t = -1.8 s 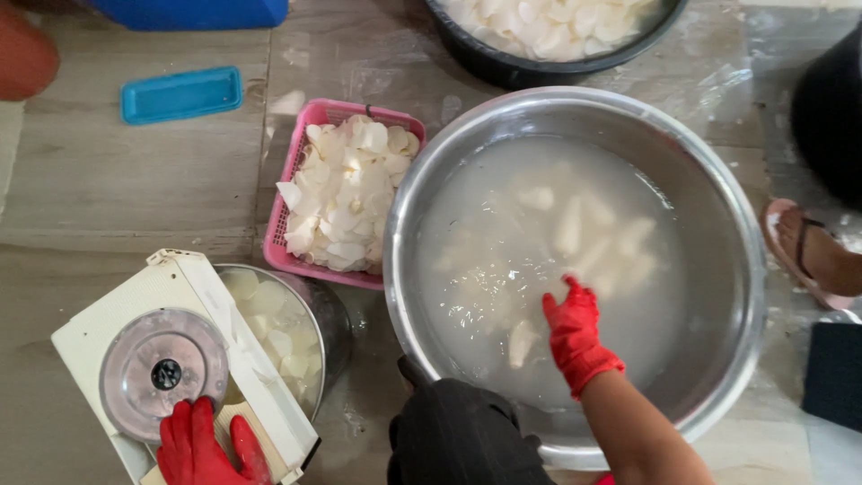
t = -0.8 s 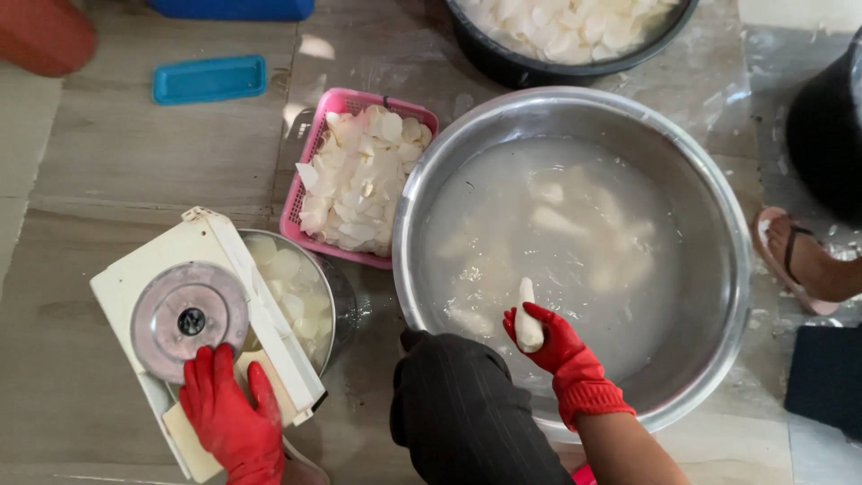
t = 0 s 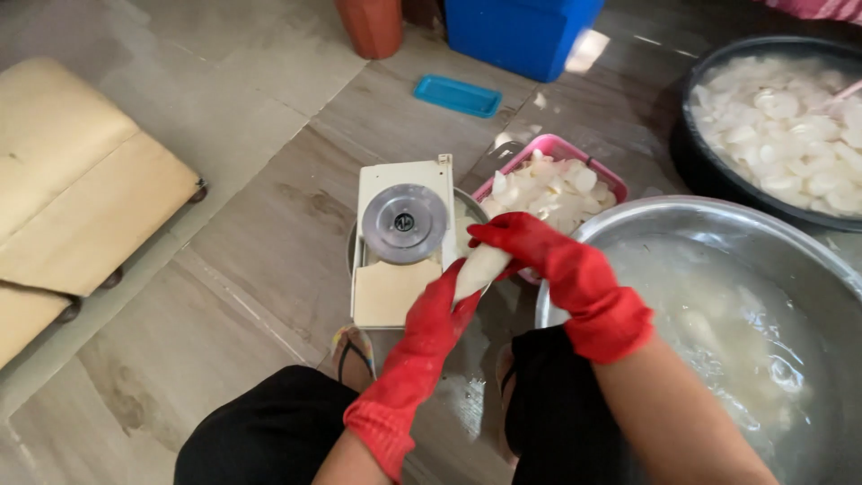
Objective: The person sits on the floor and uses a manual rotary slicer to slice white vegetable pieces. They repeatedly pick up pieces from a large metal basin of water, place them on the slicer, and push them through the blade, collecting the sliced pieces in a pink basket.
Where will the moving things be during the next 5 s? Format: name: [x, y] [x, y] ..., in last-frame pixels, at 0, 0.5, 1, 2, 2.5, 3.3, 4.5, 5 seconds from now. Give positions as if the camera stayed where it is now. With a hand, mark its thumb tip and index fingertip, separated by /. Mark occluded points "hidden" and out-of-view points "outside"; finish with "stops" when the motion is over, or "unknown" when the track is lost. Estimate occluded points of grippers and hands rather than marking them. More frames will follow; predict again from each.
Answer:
peeled white vegetable piece: [480, 271] [408, 306] [414, 285] [410, 245] [412, 242] [415, 238] [410, 254] [412, 234]
left hand: [481, 291]/[467, 253] [407, 347]/[395, 305] [410, 297]/[391, 295] [413, 291]/[398, 255] [412, 288]/[398, 251] [414, 282]/[401, 250] [411, 301]/[399, 265] [413, 282]/[398, 243]
right hand: [469, 227]/[475, 235] [437, 258]/[463, 242] [430, 240]/[463, 230] [432, 238]/[461, 230] [433, 237]/[460, 228] [427, 225]/[456, 222] [428, 234]/[448, 225] [429, 240]/[447, 228]

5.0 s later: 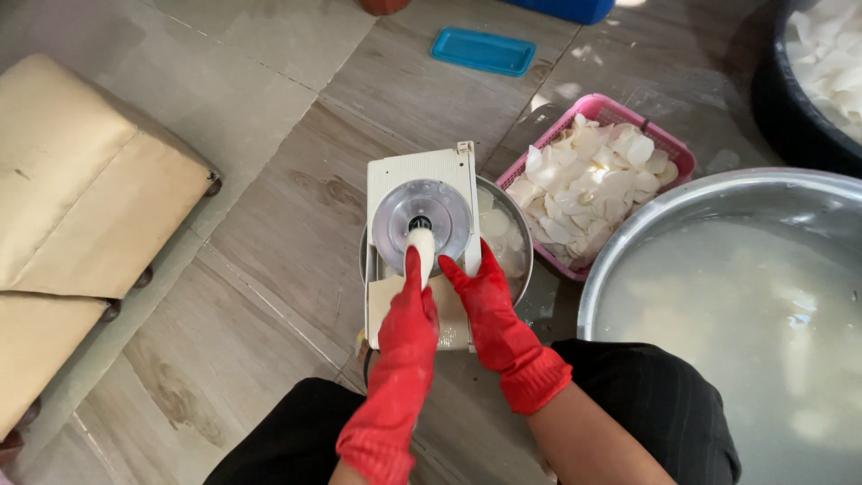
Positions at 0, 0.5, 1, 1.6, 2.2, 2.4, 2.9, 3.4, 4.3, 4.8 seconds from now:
peeled white vegetable piece: [420, 253] [420, 251] [419, 270] [423, 315] [425, 257] [418, 298] [420, 317] [421, 315] [427, 315] [426, 299]
left hand: [427, 303]/[407, 258] [426, 297]/[409, 257] [421, 312]/[408, 272] [427, 356]/[410, 307] [426, 301]/[410, 261] [419, 339]/[408, 297] [423, 351]/[408, 305] [425, 362]/[409, 311] [421, 328]/[424, 346] [428, 344]/[412, 296]

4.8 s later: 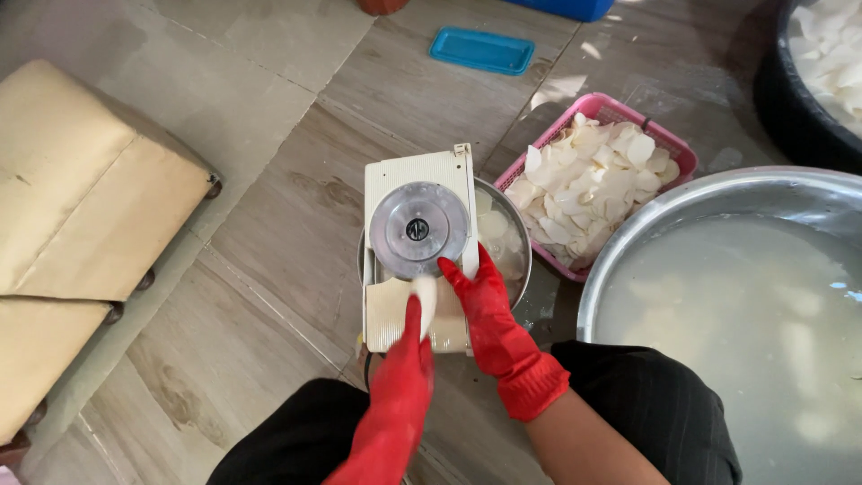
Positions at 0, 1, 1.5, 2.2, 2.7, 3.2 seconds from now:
peeled white vegetable piece: [424, 302] [428, 257] [423, 242] [422, 319] [424, 314] [425, 292]
left hand: [427, 347]/[410, 299] [427, 307]/[414, 263] [427, 279]/[414, 246] [422, 350]/[410, 304] [426, 316]/[418, 318] [425, 331]/[410, 291]

